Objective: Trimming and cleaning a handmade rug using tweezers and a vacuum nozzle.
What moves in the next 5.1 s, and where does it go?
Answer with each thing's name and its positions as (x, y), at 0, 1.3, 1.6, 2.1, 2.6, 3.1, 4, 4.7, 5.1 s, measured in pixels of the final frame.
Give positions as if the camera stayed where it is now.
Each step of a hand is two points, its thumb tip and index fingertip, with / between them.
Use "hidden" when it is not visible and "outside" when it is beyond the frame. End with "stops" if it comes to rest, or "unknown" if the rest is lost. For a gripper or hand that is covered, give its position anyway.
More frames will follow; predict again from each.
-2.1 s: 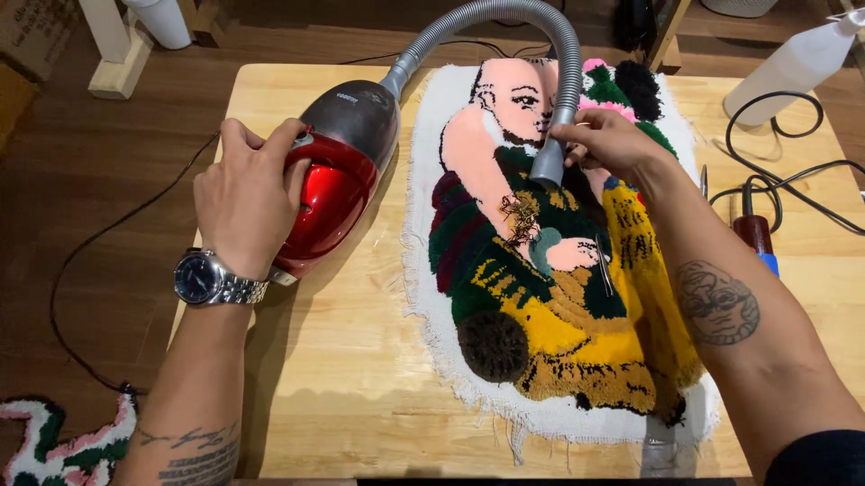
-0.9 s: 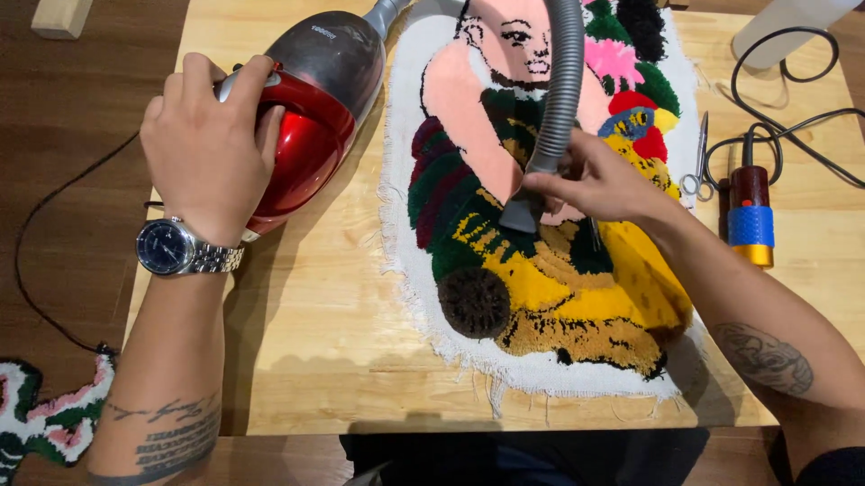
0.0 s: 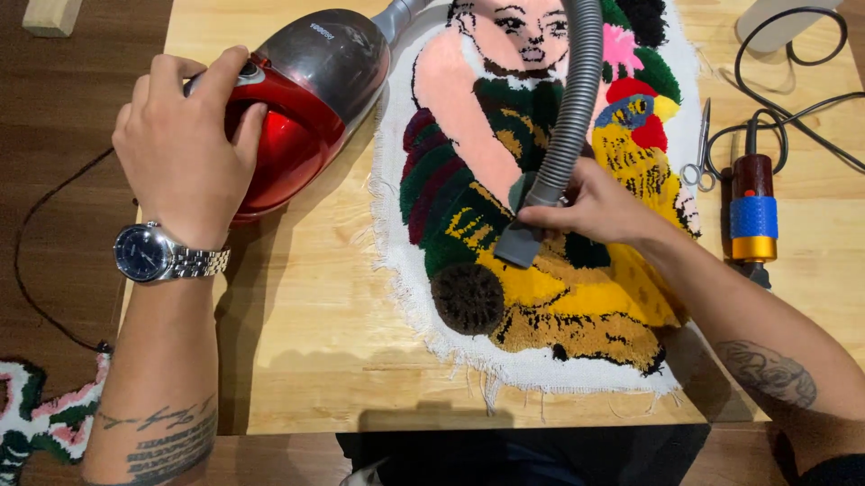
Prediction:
red handheld vacuum cleaner: (286, 108) (292, 105) (293, 108) (294, 104) (294, 104) (293, 106) (260, 114) stops
grey vacuum hose with nozzle: (541, 200) (569, 207) (570, 204) (574, 226) (550, 213) (547, 170) (500, 192) (485, 206) (486, 205)
metal tweezers: (593, 221) (593, 221) (593, 221) (593, 221) (593, 221) (593, 221) (577, 228) (545, 261) (540, 262)
left hand: (252, 104)/(235, 48) (247, 105)/(241, 45) (250, 104)/(243, 46) (250, 103)/(246, 45) (251, 101)/(243, 37) (259, 103)/(251, 47) (512, 217)/(496, 212) (496, 230)/(483, 219) (497, 228)/(483, 218)
right hand: (529, 219)/(536, 200) (551, 231)/(560, 207) (555, 221)/(566, 201) (569, 247)/(564, 224) (543, 232)/(542, 204) (535, 176)/(547, 170) (581, 252)/(571, 223) (533, 276)/(524, 262) (530, 273)/(523, 265)

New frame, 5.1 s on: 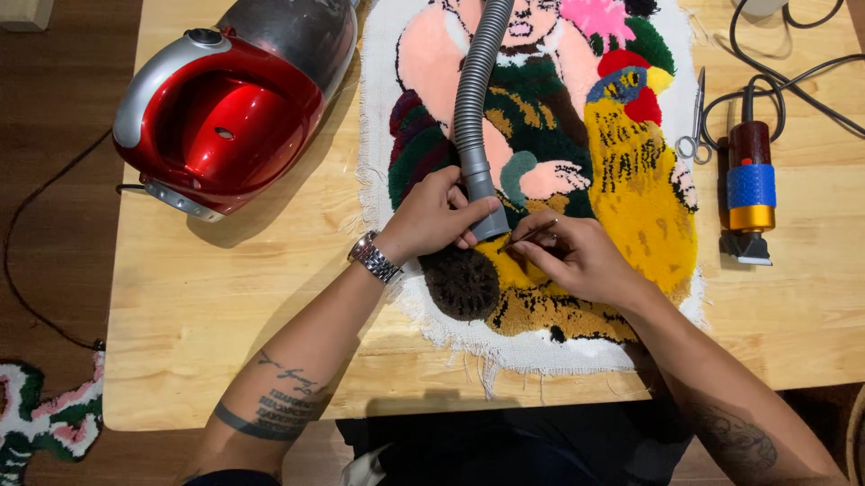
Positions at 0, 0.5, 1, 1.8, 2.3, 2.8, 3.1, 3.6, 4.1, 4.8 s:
metal tweezers: (532, 232) (537, 231) (550, 218) (535, 230) (537, 227) (536, 229) (540, 227) (531, 233) (527, 235) (544, 220)
right hand: (523, 245)/(516, 237) (522, 247)/(518, 235) (534, 232)/(533, 221) (521, 245)/(514, 234) (525, 240)/(519, 232) (519, 243)/(517, 234) (524, 240)/(519, 231) (518, 246)/(510, 239) (513, 249)/(503, 244) (528, 232)/(528, 224)

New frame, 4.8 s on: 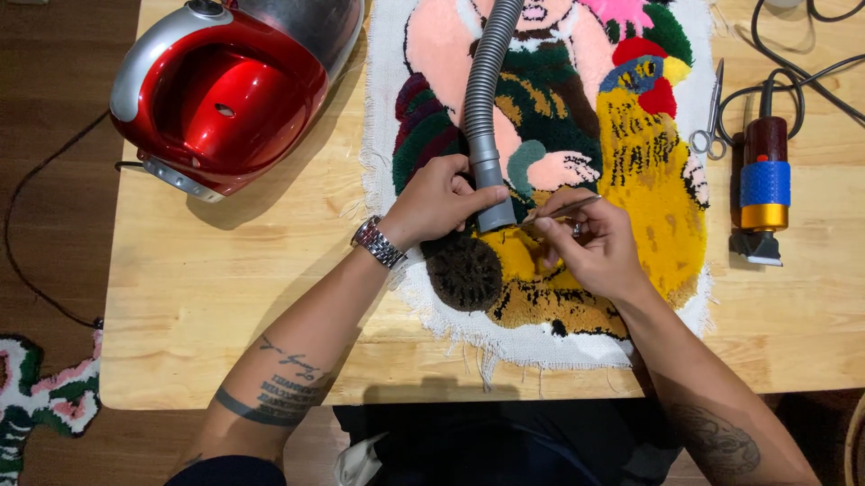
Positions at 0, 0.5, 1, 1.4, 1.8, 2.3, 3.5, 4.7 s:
metal tweezers: (560, 211) (563, 209) (562, 210) (537, 225) (539, 225) (535, 227) (557, 213) (554, 213)
right hand: (541, 222)/(542, 214) (547, 218)/(547, 210) (542, 220)/(542, 212) (525, 238)/(517, 232) (523, 235)/(516, 228) (520, 238)/(512, 234) (536, 224)/(537, 216) (535, 226)/(533, 217)

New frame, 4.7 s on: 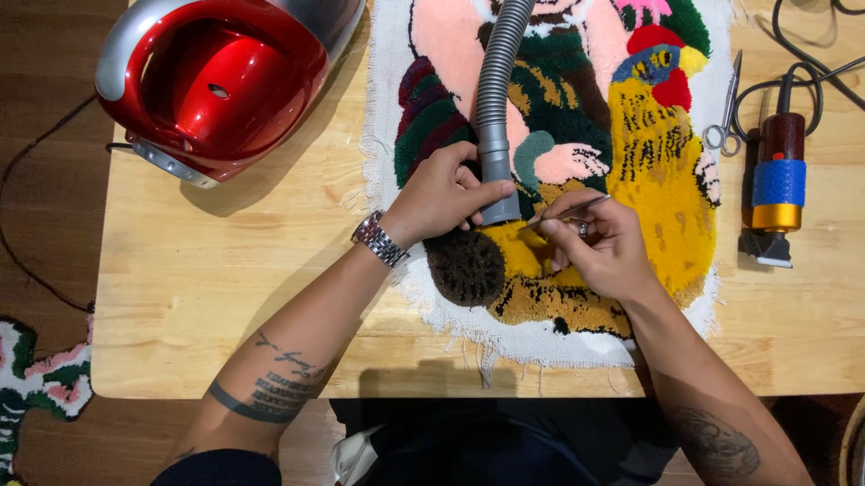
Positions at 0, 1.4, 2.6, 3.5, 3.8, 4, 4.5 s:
grey vacuum hose with nozzle: (495, 158) (507, 177) (498, 151) stops
metal tweezers: (568, 211) (616, 185) (549, 230) (542, 222) stops
left hand: (504, 186)/(486, 163) (514, 217)/(508, 125) (504, 225)/(520, 168) stops
right hand: (547, 223)/(545, 214) (601, 192)/(608, 184) (532, 241)/(525, 235) (528, 230)/(521, 222) stops

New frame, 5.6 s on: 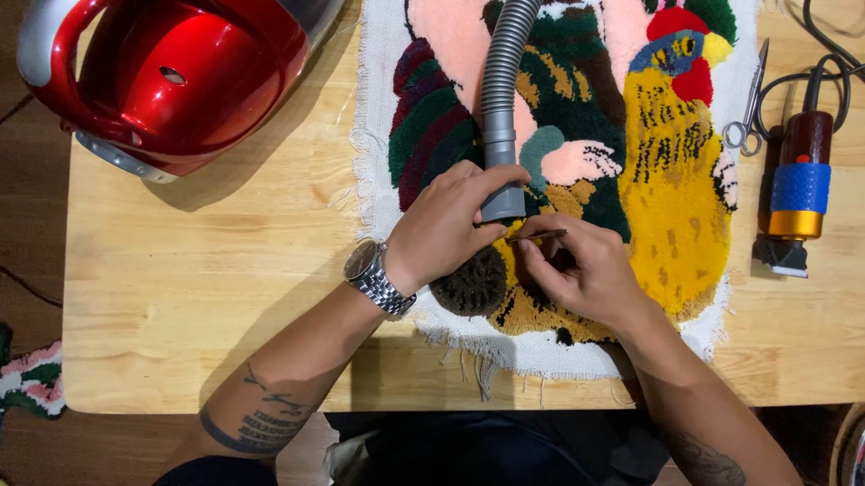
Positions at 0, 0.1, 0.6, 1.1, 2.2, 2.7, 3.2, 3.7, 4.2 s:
metal tweezers: (539, 235) (539, 235) (577, 218) (552, 233) (561, 223) (557, 229) (560, 217) (552, 230) (581, 208)
right hand: (531, 241)/(520, 227) (530, 242)/(520, 229) (548, 223)/(550, 219) (527, 236)/(525, 224) (540, 232)/(537, 225) (535, 239)/(531, 229) (537, 223)/(537, 214) (531, 237)/(529, 225) (552, 214)/(552, 205)

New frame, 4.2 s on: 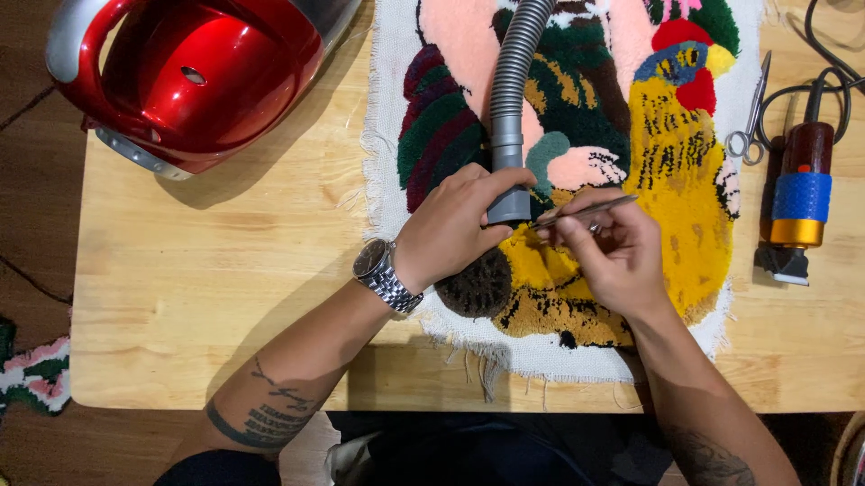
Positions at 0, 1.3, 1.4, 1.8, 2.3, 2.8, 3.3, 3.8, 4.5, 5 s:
red handheld vacuum cleaner: (204, 57) (204, 57) (204, 57) (204, 57) (204, 57) (204, 57) (204, 57) (204, 57) (226, 50) (238, 53)
grey vacuum hose with nozzle: (507, 154) (509, 154) (507, 154) (508, 154) (505, 153) (508, 156) (545, 155) (543, 231) (578, 169) (641, 133)
metal tweezers: (585, 211) (552, 231) (551, 231) (547, 234) (554, 227) (575, 220) (645, 200) (582, 205) (641, 163) (682, 132)
left hand: (503, 233)/(529, 175) (505, 235)/(529, 175) (504, 234)/(528, 174) (504, 235)/(529, 175) (504, 234)/(528, 174) (513, 210)/(533, 178) (517, 197)/(527, 175) (326, 56)/outside outside (183, 36)/outside
right hand: (557, 217)/(558, 208) (536, 246)/(542, 253) (536, 244)/(543, 255) (535, 244)/(532, 245) (537, 236)/(529, 233) (551, 234)/(553, 222) (665, 178)/(634, 194) (539, 271)/(588, 238) (563, 201)/(600, 175) (639, 143)/(665, 163)

